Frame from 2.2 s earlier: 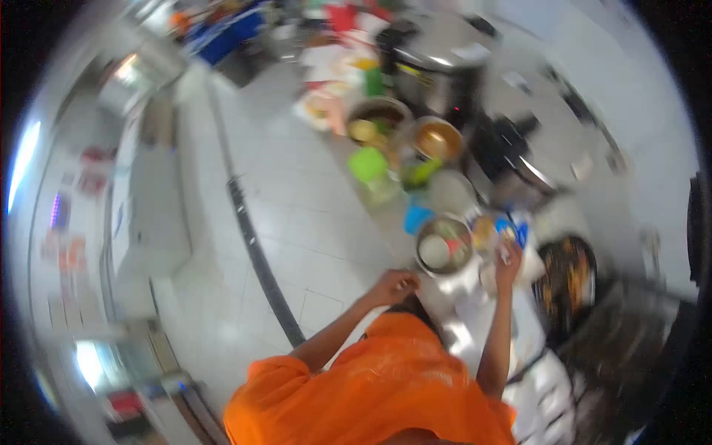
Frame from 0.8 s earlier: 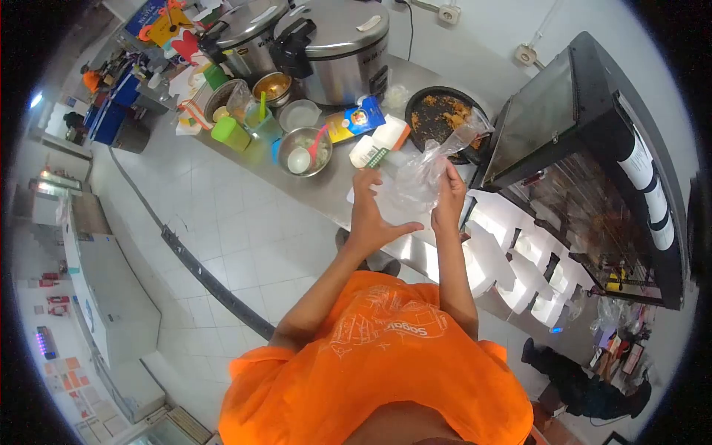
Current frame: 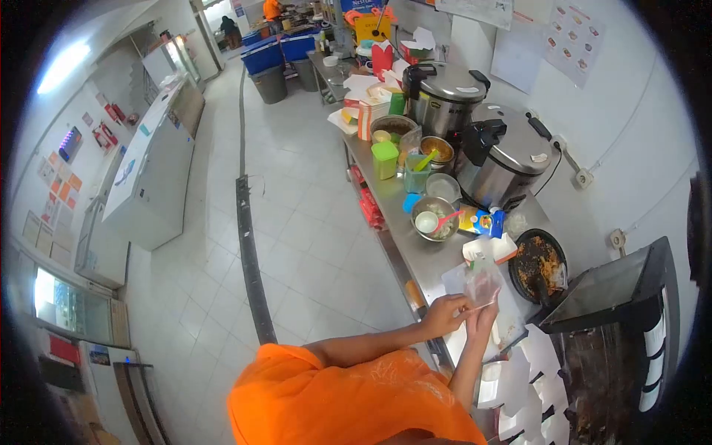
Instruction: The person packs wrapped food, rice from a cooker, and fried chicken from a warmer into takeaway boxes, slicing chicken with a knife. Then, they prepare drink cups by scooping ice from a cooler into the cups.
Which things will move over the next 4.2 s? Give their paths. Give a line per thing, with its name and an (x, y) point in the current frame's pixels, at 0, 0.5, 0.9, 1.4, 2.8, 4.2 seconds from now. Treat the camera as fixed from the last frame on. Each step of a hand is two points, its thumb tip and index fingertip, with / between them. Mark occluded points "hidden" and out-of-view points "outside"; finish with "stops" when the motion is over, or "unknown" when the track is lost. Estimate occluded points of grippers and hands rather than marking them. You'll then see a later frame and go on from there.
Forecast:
sliding glass warmer door: hidden (595, 358) (595, 358) (595, 358) (599, 373) (604, 423)
left hand: (470, 313)/(468, 310) (453, 349)/(454, 348) (457, 382)/(459, 380) (496, 390)/(499, 385) (589, 359)/(594, 338) (587, 417)/(601, 399)
right hand: (496, 287)/(486, 275) (497, 323)/(487, 311) (520, 357)/(515, 343) (586, 431)/(588, 424) outside (562, 443)/(554, 443)

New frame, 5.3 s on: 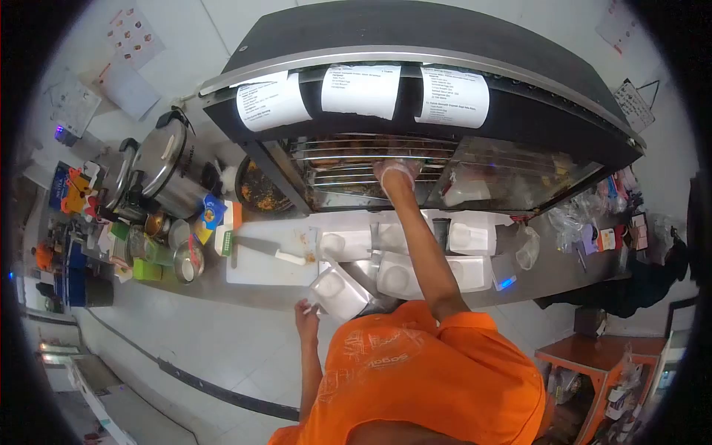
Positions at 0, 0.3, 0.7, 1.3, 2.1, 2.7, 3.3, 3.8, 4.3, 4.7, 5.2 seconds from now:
white takeaway box with wrapped rice: (339, 291) (342, 291) (345, 277) stops
fried chicken piece: hidden hidden hidden hidden (388, 176) (411, 234) (489, 279) (470, 268) stops
fried chicken piece: hidden hidden hidden hidden (409, 171) (419, 207) (483, 266) (495, 279) (481, 242) (477, 234) (477, 234)
metal tray with crumbs: (347, 185) (347, 185) (347, 185) (347, 185) (347, 185) (347, 185) (347, 185) (347, 185) (347, 185) (347, 185) (360, 202)
left hand: (316, 304)/(309, 300) (334, 309)/(328, 305) (342, 303)/(345, 303) (318, 306)/(323, 303) (309, 296)/(314, 293) (307, 301)/(313, 300) (328, 311)/(329, 313) (344, 329)/(344, 330) (336, 333)/(338, 332) (331, 348)/(334, 347) (308, 351)/(309, 350)
right hand: (378, 152)/(396, 136) (388, 145)/(404, 134) (393, 151)/(412, 142) (383, 166)/(413, 160) (384, 180)/(395, 160) (421, 229)/(429, 219) (479, 274)/(491, 271) (491, 285)/(497, 268) (478, 238)/(480, 236) (386, 208)/(382, 200) (378, 225)/(375, 221)

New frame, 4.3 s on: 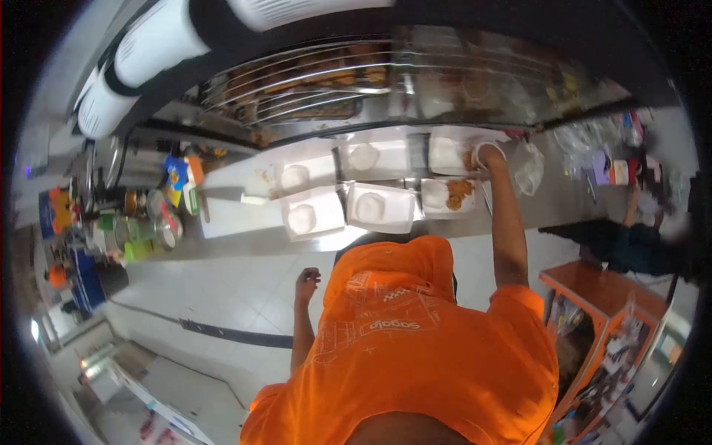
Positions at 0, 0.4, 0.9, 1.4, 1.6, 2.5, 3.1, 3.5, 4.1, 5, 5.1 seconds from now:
metal tray with crumbs: (311, 109) (311, 109) (309, 128) (305, 144) (315, 121) (315, 115) stops
left hand: (316, 272)/(318, 270) (316, 286)/(320, 284) (294, 291)/(296, 289) (289, 280)/(291, 277) (287, 280)/(289, 278) (294, 285)/(296, 282) (288, 277)/(291, 274) (279, 270)/(284, 268) (300, 290)/(303, 288) (284, 276)/(288, 275) (287, 278)/(291, 276)
right hand: (467, 155)/(470, 151) (335, 134)/(330, 124) (332, 154)/(330, 148) (330, 190)/(325, 180) (330, 140)/(325, 133) (347, 51)/(367, 43) (382, 207)/(396, 197) (356, 160)/(355, 146) (313, 72)/(340, 61) (337, 133)/(339, 123) (320, 112)/(327, 103)

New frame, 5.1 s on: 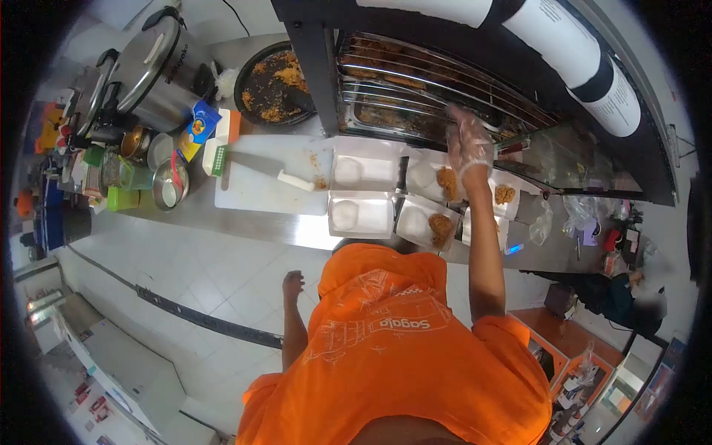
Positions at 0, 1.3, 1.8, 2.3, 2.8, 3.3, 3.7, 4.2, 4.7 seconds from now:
black stone pestle: (297, 99) (297, 99) (297, 99) (297, 99) (297, 99) (292, 94) (266, 147) (448, 228) (442, 217)
left hand: (298, 272)/(301, 271) (296, 266)/(299, 265) (305, 273)/(307, 273) (303, 269)/(306, 267) (302, 272)/(305, 272) (285, 285)/(288, 283) (295, 286)/(298, 285) (301, 252)/(304, 251) (298, 270)/(302, 268)
right hand: (447, 127)/(449, 120) (375, 182)/(369, 171) (463, 96)/(478, 86) (458, 100)/(472, 95) (423, 126)/(428, 114) (294, 101)/(299, 86) (265, 169)/(285, 134) (442, 238)/(454, 233) (441, 236)/(449, 234)

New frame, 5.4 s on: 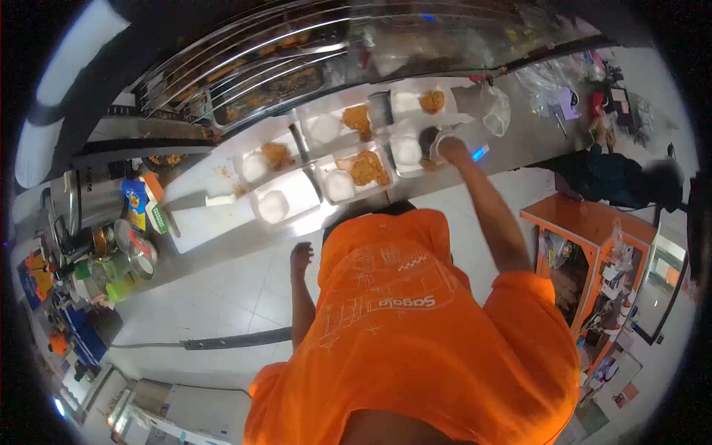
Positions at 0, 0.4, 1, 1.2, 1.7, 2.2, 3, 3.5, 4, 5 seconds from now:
white takeaway box with wrapped rice: (286, 199) (286, 199) (286, 199) (286, 199) (286, 199) (286, 199) (286, 199) (286, 199) (280, 205) (269, 217)
black stone pestle: (429, 140) (442, 142) (461, 98) (430, 99) (441, 98) (434, 108) (361, 113) (370, 113) (263, 156) (245, 160)
left hand: (306, 245)/(309, 241) (333, 251)/(335, 246) (347, 255)/(347, 249) (345, 251)/(346, 246) (355, 274)/(356, 269) (336, 252)/(337, 247) (304, 266)/(308, 261) (304, 276)/(307, 272) (238, 218)/(226, 204) (231, 227)/(226, 231)
right hand: (438, 152)/(442, 150) (444, 159)/(449, 154) (468, 122)/(475, 116) (438, 107)/(444, 100) (448, 111)/(453, 105) (444, 115)/(448, 108) (355, 126)/(367, 121) (380, 118)/(385, 115) (276, 170)/(284, 155) (251, 177)/(259, 173)

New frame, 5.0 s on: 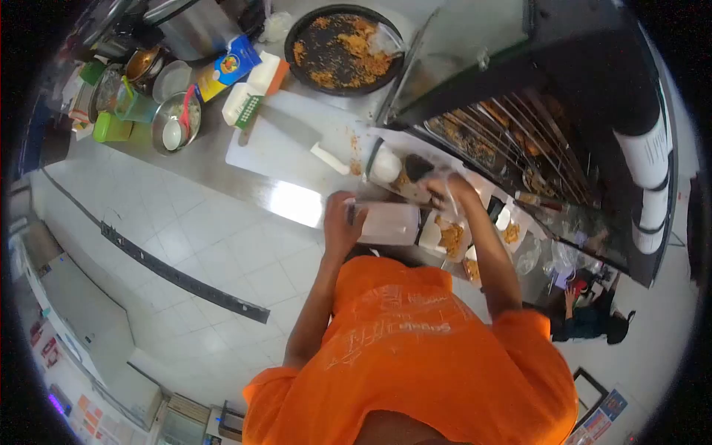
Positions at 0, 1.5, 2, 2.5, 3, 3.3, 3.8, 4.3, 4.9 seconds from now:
white takeaway box with wrapped rice: (386, 222) (398, 209) stops
flat fried chicken fillet: hidden hidden hidden hidden hidden hidden hidden (476, 169) (307, 166)
black stone pestle: (419, 168) (349, 75) stops
left hand: (365, 207)/(355, 205) (344, 275)/(346, 278) (324, 304)/(325, 307) (307, 283)/(306, 284) (274, 259)/(275, 258) (268, 253)/(268, 251) (282, 276)/(283, 275) (307, 294)/(306, 290) (221, 268)/(221, 265)
right hand: (416, 186)/(420, 189) (525, 190)/(523, 181) (535, 174)/(530, 165) (595, 100)/(607, 101) (601, 114)/(614, 113) (595, 82)/(606, 81) (586, 79)/(596, 77) (460, 169)/(470, 149) (321, 152)/(314, 133)

